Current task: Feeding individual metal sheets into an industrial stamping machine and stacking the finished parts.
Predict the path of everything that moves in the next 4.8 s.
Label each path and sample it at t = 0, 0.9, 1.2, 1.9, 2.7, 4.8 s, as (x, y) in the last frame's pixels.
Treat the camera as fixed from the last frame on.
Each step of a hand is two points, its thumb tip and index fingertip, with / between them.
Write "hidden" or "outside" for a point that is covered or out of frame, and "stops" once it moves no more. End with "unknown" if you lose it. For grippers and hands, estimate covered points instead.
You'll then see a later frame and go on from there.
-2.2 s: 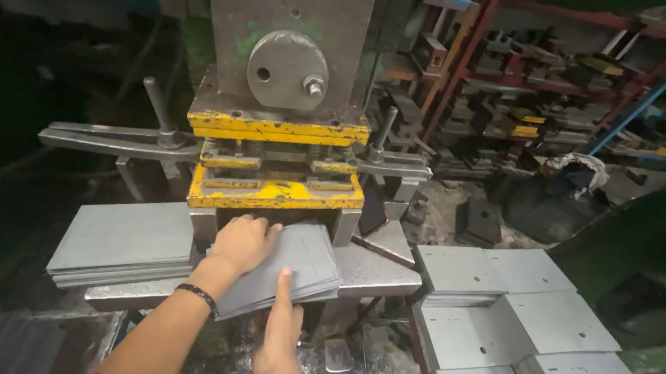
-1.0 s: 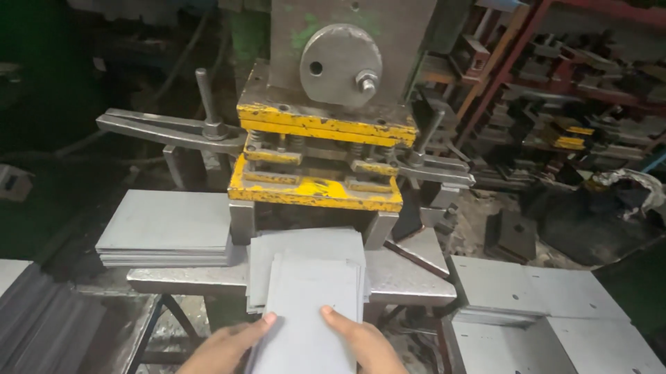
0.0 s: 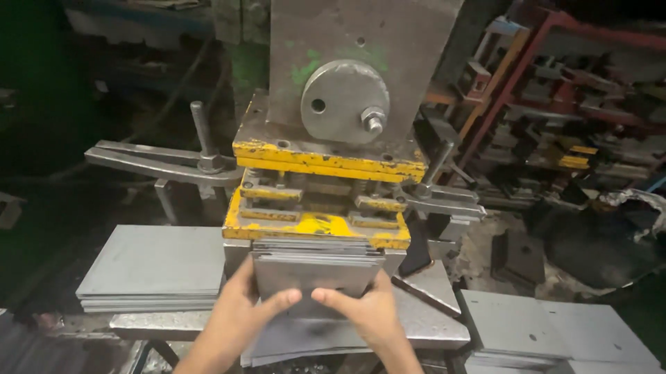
stack of punched metal sheets: (315, 275) (313, 269) (315, 270) (314, 270) (297, 261) outside
left hand: (297, 292)/(282, 249) (307, 273)/(298, 238) (308, 283)/(302, 244) (313, 284)/(299, 235) (278, 279)/(271, 262) (311, 370)/(320, 352)
right hand: (320, 295)/(334, 257) (325, 266)/(343, 226) (322, 280)/(347, 214) (328, 277)/(346, 232) (297, 289)/(307, 261) (356, 344)/(382, 345)

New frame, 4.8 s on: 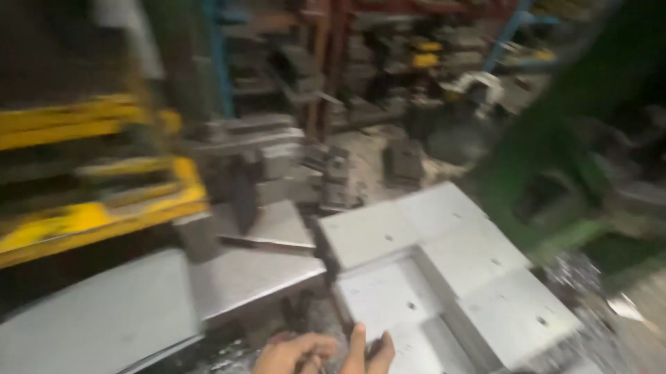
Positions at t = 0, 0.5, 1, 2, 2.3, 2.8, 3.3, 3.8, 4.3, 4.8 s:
stack of punched metal sheets: (99, 317) (298, 297) (312, 295) (329, 322) (333, 300) (331, 324) (317, 328) (293, 256) (285, 259) (279, 256)
left hand: (309, 350)/(320, 332) (300, 254)/(284, 251) (312, 257)/(290, 255) (322, 275)/(296, 271) (323, 270)/(294, 263) (322, 333)/(286, 329) (303, 320)/(291, 317) (302, 281)/(288, 250) (279, 289)/(279, 253) (297, 283)/(281, 252)
right hand: (357, 325)/(383, 326) (327, 336)/(316, 340) (328, 305)/(305, 303) (345, 340)/(328, 334) (351, 299)/(332, 298) (352, 317)/(334, 314) (341, 353)/(339, 331) (340, 299)/(350, 262) (338, 300)/(355, 236) (333, 284)/(349, 252)

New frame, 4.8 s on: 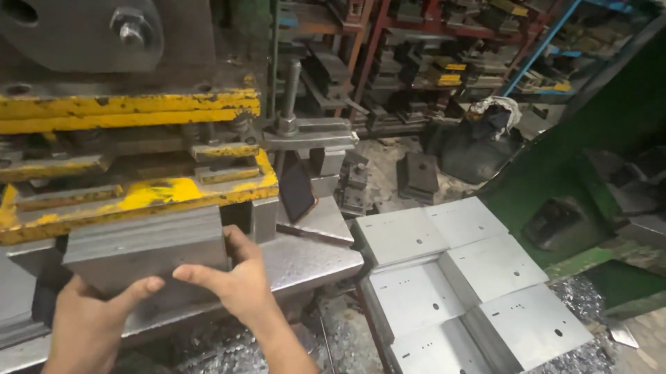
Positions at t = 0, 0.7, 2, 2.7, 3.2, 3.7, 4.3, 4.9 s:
stack of punched metal sheets: (148, 260) (151, 258) (148, 269) (173, 280) (444, 325) (447, 329) (505, 299) (508, 286)
left hand: (156, 284)/(133, 255) (172, 288)/(156, 270) (181, 302)/(165, 279) (196, 322)/(179, 297) (385, 366)/(376, 343) (370, 342)/(363, 327) (400, 305)/(397, 306) (399, 298)/(397, 303)
right hand: (181, 272)/(201, 233) (183, 280)/(205, 243) (179, 299)/(199, 259) (194, 316)/(215, 271) unknown

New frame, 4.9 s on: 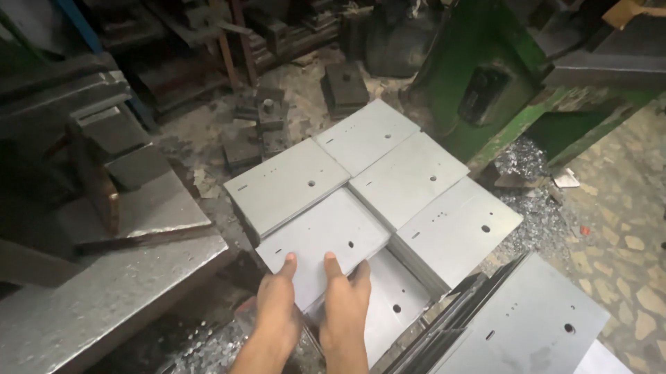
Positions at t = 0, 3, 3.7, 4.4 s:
stack of punched metal sheets: (324, 241) (55, 355) stops
left hand: (289, 255)/(297, 256) outside outside outside
right hand: (326, 258)/(348, 248) (219, 318)/(211, 307) outside outside

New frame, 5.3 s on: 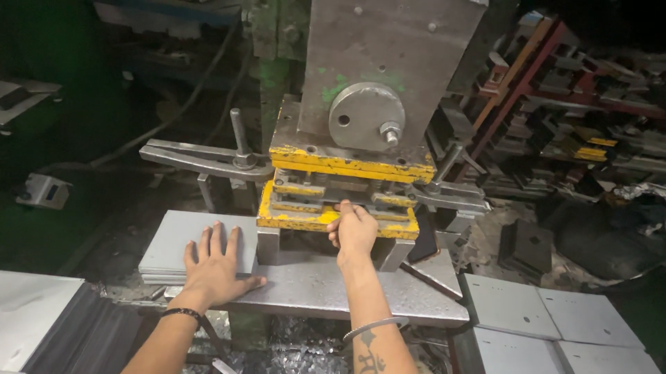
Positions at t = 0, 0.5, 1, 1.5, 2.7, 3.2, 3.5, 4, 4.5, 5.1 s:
grey metal sheet: (347, 203) (346, 204) (345, 204) (329, 304) (322, 290) stops
grey metal sheet: (200, 241) (200, 241) (200, 241) (200, 241) (337, 269) (336, 212) (339, 204) (342, 206) (342, 205) (343, 211)
left hand: (263, 284)/(232, 227) (265, 283)/(234, 226) (267, 287)/(235, 230) (267, 284)/(236, 228) (268, 248)/(275, 247) (277, 221)/(282, 216) (232, 216)/(232, 205) (270, 295)/(245, 234) stops
right hand: (346, 201)/(335, 208) (347, 201)/(338, 207) (343, 198)/(344, 202) (331, 323)/(324, 323) (292, 334)/(296, 299) (340, 211)/(332, 216) (342, 201)/(334, 204) (338, 203)/(336, 202) (346, 202)/(337, 209) (345, 204)/(336, 211)

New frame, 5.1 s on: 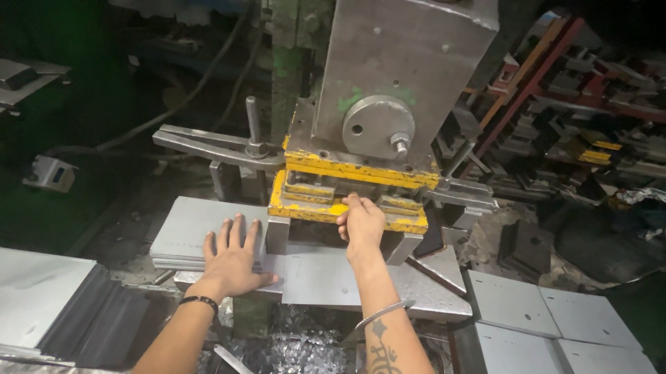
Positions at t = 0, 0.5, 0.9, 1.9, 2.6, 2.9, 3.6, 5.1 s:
grey metal sheet: (352, 202) (349, 199) (338, 275) stops
grey metal sheet: (207, 226) (207, 226) (207, 226) (201, 228) (272, 292) (350, 228) (352, 197) (350, 194)
left hand: (275, 282)/(252, 221) (273, 280)/(253, 222) (272, 275)/(252, 221) (268, 261)/(248, 227) (261, 212)/(253, 223) (284, 230)/(290, 233) (242, 206)/(251, 204) (265, 244)/(237, 215)
right hand: (352, 195)/(344, 202) (349, 201)/(349, 206) (342, 302)/(339, 299) (328, 336)/(322, 360) (305, 345)/(301, 359) (328, 289)/(327, 266) (347, 196)/(339, 200) (349, 185)/(346, 188)

